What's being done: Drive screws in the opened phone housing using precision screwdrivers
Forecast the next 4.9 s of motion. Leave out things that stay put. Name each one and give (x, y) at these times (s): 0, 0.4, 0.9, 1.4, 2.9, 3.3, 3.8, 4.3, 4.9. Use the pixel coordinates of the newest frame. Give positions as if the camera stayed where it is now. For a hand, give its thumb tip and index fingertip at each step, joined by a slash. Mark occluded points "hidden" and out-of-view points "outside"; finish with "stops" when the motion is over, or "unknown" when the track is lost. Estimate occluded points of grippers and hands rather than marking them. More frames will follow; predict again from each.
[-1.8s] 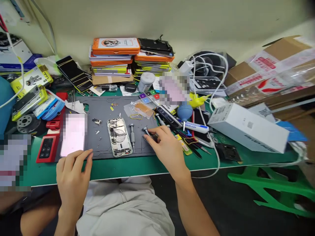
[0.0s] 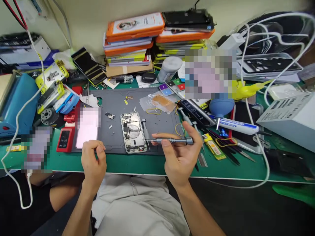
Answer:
slim gray precision screwdriver: (171, 140) (171, 141) (174, 142) (175, 144) hidden hidden hidden (176, 145) (157, 141)
left hand: (98, 144)/(102, 149) (101, 146)/(103, 150) (113, 183)/(113, 185) (123, 196)/(122, 199) (118, 196)/(117, 198) (107, 186)/(106, 188) unknown
right hand: (163, 139)/(181, 124) (164, 140)/(182, 125) (166, 140)/(181, 125) (165, 147)/(182, 129) unknown

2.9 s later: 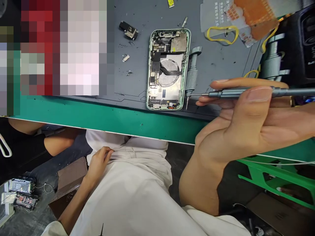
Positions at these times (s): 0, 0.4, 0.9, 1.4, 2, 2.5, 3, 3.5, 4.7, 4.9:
slim gray precision screwdriver: hidden hidden hidden (302, 84) hidden hidden hidden hidden (248, 62) (247, 62)
left hand: (112, 152)/(111, 153) (101, 143)/(100, 145) unknown

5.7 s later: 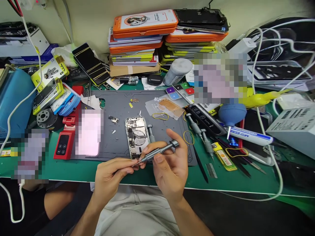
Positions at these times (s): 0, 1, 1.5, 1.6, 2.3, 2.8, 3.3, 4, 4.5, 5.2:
slim gray precision screwdriver: (157, 153) (152, 152) (149, 153) (149, 153) (146, 151) (145, 152) (150, 152) (147, 150) (185, 138) (159, 133)
left hand: (134, 167)/(138, 162) (120, 161)/(125, 170) (124, 162)/(128, 170) (124, 162)/(129, 170) (125, 163)/(130, 171) (124, 163)/(130, 171) (124, 162)/(130, 170) (125, 161)/(131, 169) stops
right hand: (157, 153)/(167, 132) (146, 154)/(155, 143) (143, 156)/(150, 144) (143, 156)/(149, 143) (145, 153)/(141, 143) (145, 152)/(139, 146) (147, 150)/(141, 143) (145, 148)/(139, 141) (184, 128)/(185, 114) (147, 132)/(152, 136)

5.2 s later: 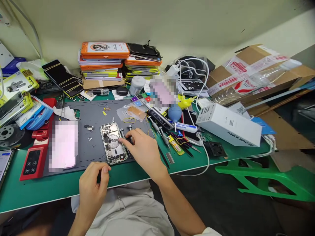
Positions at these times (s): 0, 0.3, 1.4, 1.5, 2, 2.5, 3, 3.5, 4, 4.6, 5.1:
thick gray precision screwdriver: (155, 125) (155, 125) (151, 119) (151, 121) (122, 114) (115, 117) (114, 116) (121, 138) (118, 144) stops
left hand: (103, 166)/(109, 171) (103, 166)/(109, 172) (104, 166)/(109, 171) (103, 166)/(109, 172) (103, 168)/(109, 174) (103, 168)/(110, 173) (104, 167)/(110, 173) (104, 164)/(104, 154) (110, 168)/(112, 163) (110, 168)/(113, 161) (109, 168)/(112, 160)
right hand: (120, 138)/(126, 140) (125, 139)/(127, 140) (152, 120)/(154, 125) (152, 121)/(153, 125) (122, 113)/(127, 110) (115, 115)/(115, 114) (115, 113)/(114, 113) (121, 133)/(123, 120) (112, 146)/(120, 128) (114, 145)/(121, 126) (114, 144)/(120, 126)

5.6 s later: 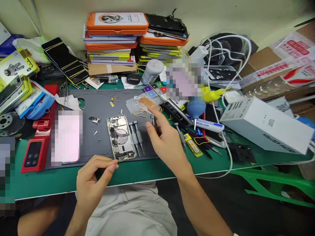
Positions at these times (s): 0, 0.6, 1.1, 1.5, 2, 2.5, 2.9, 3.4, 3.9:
thick gray precision screwdriver: (154, 123) (148, 129) (148, 129) (161, 123) (135, 100) (133, 101) (149, 122) (141, 135) (139, 136)
left hand: (112, 163)/(116, 167) (104, 162)/(112, 170) (99, 163)/(96, 182) (90, 140)/(95, 154) (104, 96)/(105, 99) (103, 97)/(106, 99) (122, 147)/(124, 131) (123, 157)/(125, 150) (122, 162)/(126, 155)
right hand: (147, 122)/(145, 109) (144, 129)/(141, 117) (147, 128)/(146, 115) (168, 111)/(162, 114) (134, 96)/(133, 92) (132, 97)/(131, 94) (156, 110)/(151, 99) (137, 137)/(146, 113) (137, 140)/(145, 115)

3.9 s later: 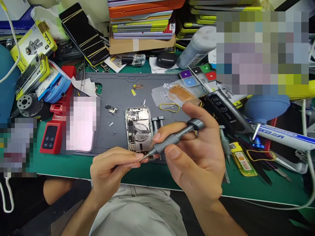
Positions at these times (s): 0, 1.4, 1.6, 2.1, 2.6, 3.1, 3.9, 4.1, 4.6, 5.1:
thick gray precision screwdriver: (172, 139) (165, 142) (165, 143) (166, 139) (169, 135) (159, 138) (159, 138) (159, 138) (158, 138) (168, 131)
left hand: (139, 164)/(145, 158) (140, 166)/(147, 163) (141, 165)/(148, 163) (142, 165)/(149, 162) (142, 162)/(146, 151) (142, 164)/(147, 156) (141, 162)/(146, 154) (142, 163)/(147, 153) (141, 162)/(146, 155) (108, 161)/(127, 169)
right hand: (167, 145)/(187, 109) (158, 143)/(171, 113) (158, 143)/(172, 114) (161, 139)/(169, 110) (168, 130)/(169, 106) (155, 134)/(159, 109) (156, 133)/(160, 109) (156, 133)/(159, 109) (155, 132)/(158, 108) (170, 128)/(177, 103)

